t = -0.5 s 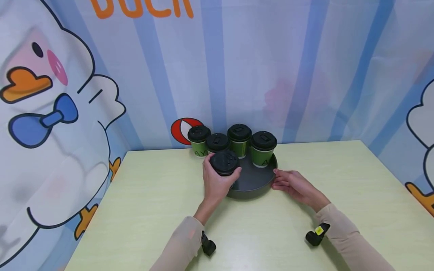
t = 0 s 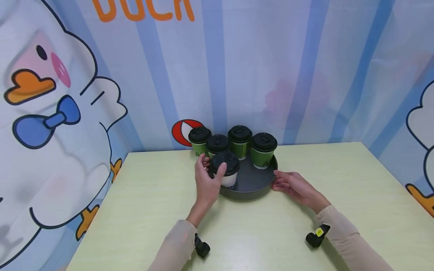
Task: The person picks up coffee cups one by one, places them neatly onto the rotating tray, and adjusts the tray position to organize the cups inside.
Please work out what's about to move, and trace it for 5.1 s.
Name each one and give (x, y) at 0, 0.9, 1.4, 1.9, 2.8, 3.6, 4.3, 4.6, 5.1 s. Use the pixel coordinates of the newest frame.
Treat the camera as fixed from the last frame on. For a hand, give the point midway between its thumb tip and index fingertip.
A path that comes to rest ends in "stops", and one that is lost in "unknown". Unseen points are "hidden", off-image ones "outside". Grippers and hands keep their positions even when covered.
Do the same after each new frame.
white coffee cup with black lid: (226, 170) (220, 166) (217, 162) stops
green coffee cup with black lid: (200, 141) (200, 141) (200, 141) (200, 141) (199, 141) (200, 142) (187, 143) (184, 140) (206, 145)
left hand: (214, 156) (208, 167) (208, 167) (208, 166) (197, 135) (202, 134) (190, 133) (187, 132) (208, 134)

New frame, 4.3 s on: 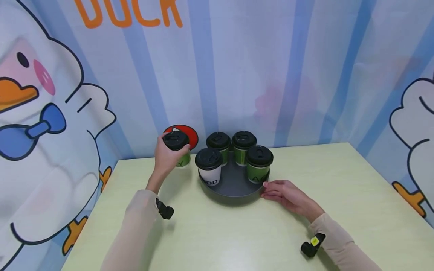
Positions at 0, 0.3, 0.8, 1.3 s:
green coffee cup with black lid: (178, 148) (174, 146) (195, 150) hidden
left hand: (181, 138) (178, 137) (199, 139) unknown

